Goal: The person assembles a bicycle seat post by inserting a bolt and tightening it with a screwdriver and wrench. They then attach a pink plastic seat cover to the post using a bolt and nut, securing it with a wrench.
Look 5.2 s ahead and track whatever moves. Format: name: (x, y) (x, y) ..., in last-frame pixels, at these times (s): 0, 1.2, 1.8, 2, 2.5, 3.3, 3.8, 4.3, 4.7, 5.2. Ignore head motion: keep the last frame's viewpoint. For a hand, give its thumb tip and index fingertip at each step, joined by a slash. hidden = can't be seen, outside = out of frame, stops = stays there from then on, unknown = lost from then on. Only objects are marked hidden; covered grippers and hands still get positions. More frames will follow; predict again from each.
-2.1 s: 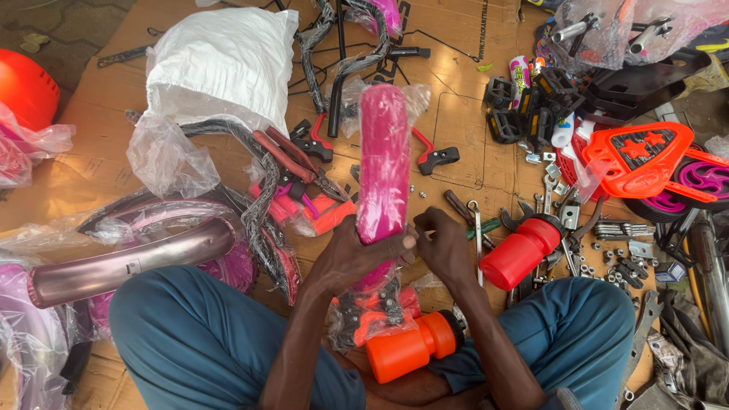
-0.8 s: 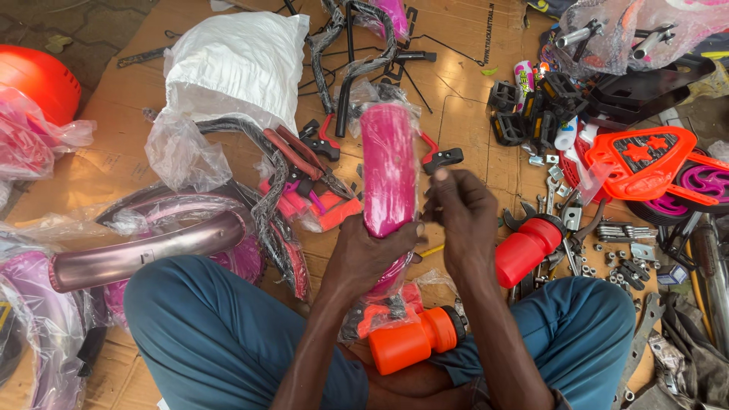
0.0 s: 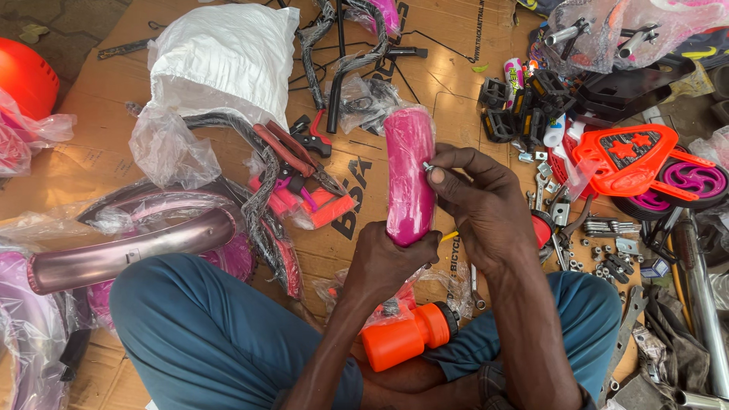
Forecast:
pink mudguard in plastic wrap: (410, 188) (431, 193) (357, 241) (366, 260) (367, 288) (353, 299) (354, 298) (359, 271) (363, 237) (358, 262)
black wire mudguard stay: (416, 32) (416, 32) (416, 32) (416, 32) (416, 32) (416, 32) (416, 32) (416, 32) (414, 18) (439, 80)
small silver bolt: (427, 166) (445, 169) hidden hidden hidden hidden hidden hidden hidden hidden
left hand: (436, 237)/(427, 248) (441, 235)/(402, 171) (385, 150)/(389, 103) (386, 179)/(397, 155) (395, 222)/(397, 217) (396, 230)/(390, 229) (390, 234)/(387, 233) (387, 208)/(377, 218) (377, 191)/(371, 200) (377, 207)/(370, 213)
right hand: (435, 175)/(438, 165) (451, 170)/(441, 154) (430, 137)/(443, 109) (419, 154)/(436, 131) (412, 213)/(406, 200) (406, 226)/(403, 220) (401, 231)/(396, 221) (433, 155)/(429, 149) (421, 90)/(430, 88) outside

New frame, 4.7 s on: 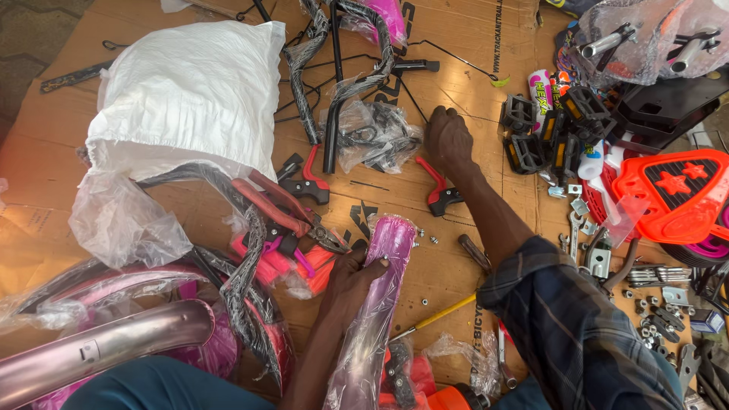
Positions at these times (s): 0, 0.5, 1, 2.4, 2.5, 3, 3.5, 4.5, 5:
pink mudguard in plastic wrap: (367, 325) (362, 351) (343, 363) (344, 371) stops
black wire mudguard stay: (424, 43) (462, 141) (556, 383) (414, 348) (415, 349) (409, 319) (408, 314) (401, 316) (405, 319)
small silver nut: hidden (433, 252) (433, 252) (433, 252) (433, 252) (433, 252) (420, 260) (392, 276) (394, 275)
left hand: (383, 264)/(376, 274) (383, 283)/(375, 287) (382, 295)/(386, 285) (382, 289)/(371, 296) (382, 288)/(370, 297) (383, 287)/(367, 299) (385, 286)/(371, 289) (385, 281)/(371, 282) (387, 283)/(376, 282)
right hand: (431, 124)/(442, 121) (695, 3)/(693, 13) (646, 263)/(649, 259) (521, 317)/(496, 341) (509, 331)/(487, 352) (441, 328)/(436, 310) (428, 294)/(426, 284) (397, 303)/(400, 288) (401, 302)/(397, 291)

